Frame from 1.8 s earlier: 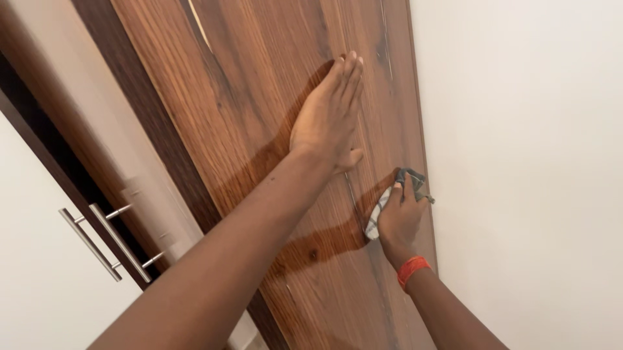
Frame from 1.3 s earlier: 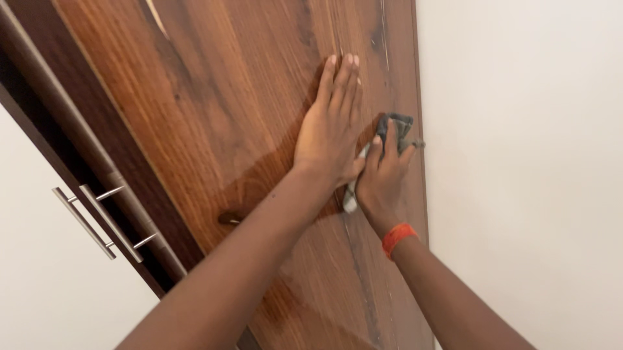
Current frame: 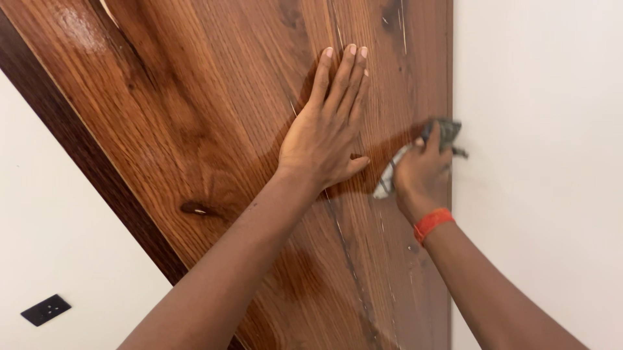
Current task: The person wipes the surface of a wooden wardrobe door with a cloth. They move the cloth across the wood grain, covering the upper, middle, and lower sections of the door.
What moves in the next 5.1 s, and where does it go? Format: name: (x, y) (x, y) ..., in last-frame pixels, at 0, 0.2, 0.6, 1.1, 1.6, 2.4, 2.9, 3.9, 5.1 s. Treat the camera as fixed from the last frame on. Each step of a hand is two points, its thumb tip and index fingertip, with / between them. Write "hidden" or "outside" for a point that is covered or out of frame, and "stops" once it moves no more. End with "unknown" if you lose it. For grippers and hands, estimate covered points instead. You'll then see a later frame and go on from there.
grey checked cloth: (421, 150) (423, 136) (431, 194) (432, 188) (423, 210) (393, 254) (354, 289) outside outside
left hand: (370, 160)/(368, 70) (390, 154)/(373, 104) (402, 192)/(414, 151) (403, 187)/(414, 152) (401, 187)/(412, 152) (361, 272)/(375, 234) outside/(325, 313) outside outside
right hand: (420, 140)/(437, 122) (419, 125)/(436, 105) (432, 186)/(450, 170) (424, 189)/(446, 161) (420, 217)/(441, 194) (383, 263)/(401, 236) (344, 299)/(367, 272) outside outside

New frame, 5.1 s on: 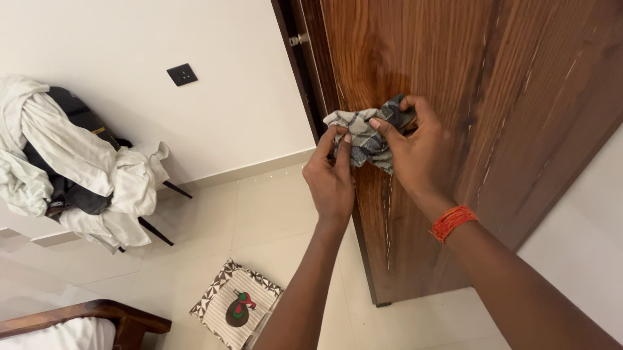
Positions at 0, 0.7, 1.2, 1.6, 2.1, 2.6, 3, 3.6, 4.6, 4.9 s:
grey checked cloth: (370, 134) (370, 163) (382, 194) (387, 207) (393, 223) (395, 225) (391, 234) (390, 235) (393, 252) (391, 258)
left hand: (346, 136)/(345, 125) (349, 169)/(348, 155) (361, 195)/(361, 187) (373, 217)/(367, 200) (373, 230)/(376, 218) (369, 229)/(370, 215) (355, 221)/(344, 200) (358, 234)/(346, 213) (364, 257)/(354, 237) (362, 262)/(355, 241)
right hand: (374, 122)/(396, 114) (374, 143)/(397, 139) (384, 192)/(402, 173) (391, 209)/(388, 198) (387, 236)/(397, 215) (399, 231)/(385, 220) (404, 239)/(388, 231) (403, 241)/(386, 235) (402, 259)/(386, 252) (397, 266)/(384, 256)

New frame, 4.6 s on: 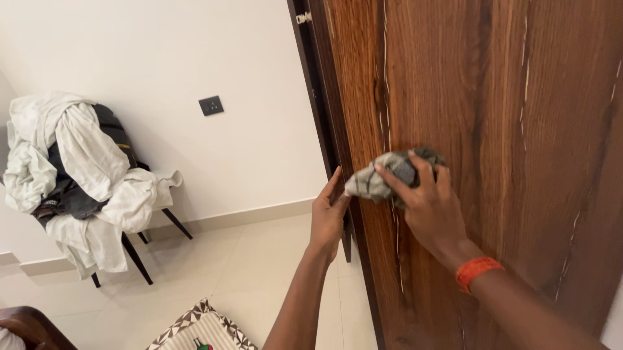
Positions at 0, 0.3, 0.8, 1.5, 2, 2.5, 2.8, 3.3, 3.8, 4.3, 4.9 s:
grey checked cloth: (391, 175) (388, 182) (378, 156) (384, 218) (381, 196) (384, 225) (389, 243) (402, 275) (497, 250) (494, 250) (497, 256)
left hand: (349, 189)/(338, 169) (348, 202)/(339, 170) (350, 198)/(339, 176) (345, 219)/(343, 195) (344, 222)/(348, 202) (342, 232)/(347, 212) (356, 246)/(352, 225) (373, 260)/(368, 229) (487, 227)/(513, 204) (478, 237)/(501, 210) (499, 234)/(526, 208)
right hand: (406, 192)/(380, 170) (399, 200)/(378, 178) (395, 164)/(369, 144) (400, 230)/(370, 212) (393, 203)/(376, 188) (401, 233)/(374, 217) (405, 253)/(376, 237) (418, 294)/(392, 267) (497, 254)/(520, 237) (492, 254)/(515, 248) (492, 257)/(514, 256)

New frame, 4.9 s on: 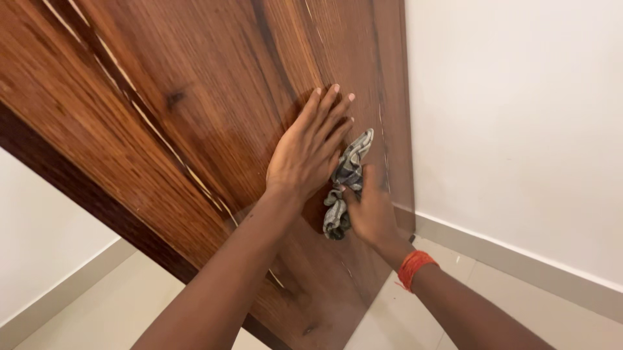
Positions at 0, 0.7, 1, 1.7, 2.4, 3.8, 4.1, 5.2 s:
grey checked cloth: (347, 183) (350, 191) (349, 191) (354, 196) (361, 202) (363, 193) (360, 177) (372, 198)
left hand: (342, 157)/(351, 115) (340, 157)/(350, 116) (342, 153)/(353, 113) (357, 150)/(366, 116) (356, 151)/(370, 109) unknown
right hand: (344, 186)/(359, 174) (348, 193)/(373, 159) (348, 193)/(380, 154) (355, 198)/(378, 168) (363, 207)/(380, 178) (369, 186)/(378, 167) (368, 180)/(378, 150) (381, 208)/(389, 177)

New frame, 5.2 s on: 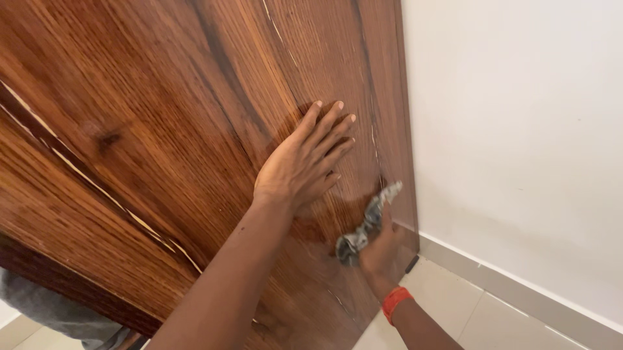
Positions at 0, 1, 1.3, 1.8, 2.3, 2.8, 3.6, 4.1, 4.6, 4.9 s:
grey checked cloth: (368, 222) (381, 204) (381, 146) (392, 204) (381, 162) (390, 229) (376, 201) (363, 160) (362, 128) (357, 147)
right hand: (377, 233)/(387, 200) (385, 201)/(407, 172) (388, 155)/(401, 120) (393, 214)/(411, 184) (385, 171)/(399, 137) (393, 232)/(407, 209) (380, 204)/(396, 179) (366, 163)/(384, 134) (347, 138)/(374, 112) (350, 156)/(378, 121)

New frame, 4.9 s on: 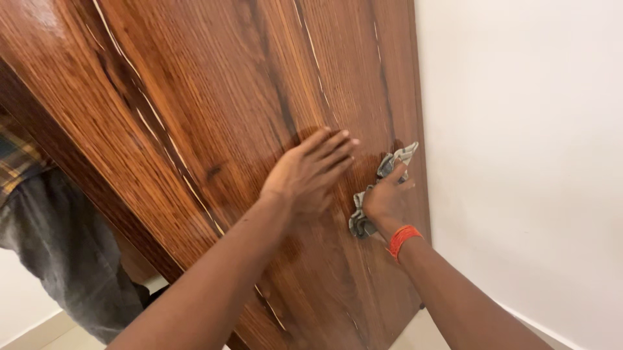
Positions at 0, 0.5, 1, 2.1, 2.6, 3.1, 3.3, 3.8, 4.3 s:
grey checked cloth: (382, 183) (370, 135) (382, 164) (393, 205) (378, 176) (384, 207) (359, 168) (367, 166) (363, 173)
left hand: (337, 199)/(355, 157) (335, 201)/(349, 151) (335, 202)/(349, 150) (336, 201)/(351, 152) (337, 201)/(352, 151) (337, 203)/(350, 153) (334, 205)/(348, 153) (341, 207)/(349, 167) (198, 194)/(106, 119)
right hand: (376, 190)/(400, 162) (371, 142)/(387, 114) (385, 168)/(399, 137) (397, 209)/(413, 181) (382, 184)/(391, 150) (387, 211)/(401, 188) (362, 175)/(374, 141) (370, 161)/(376, 168) (360, 191)/(384, 145)

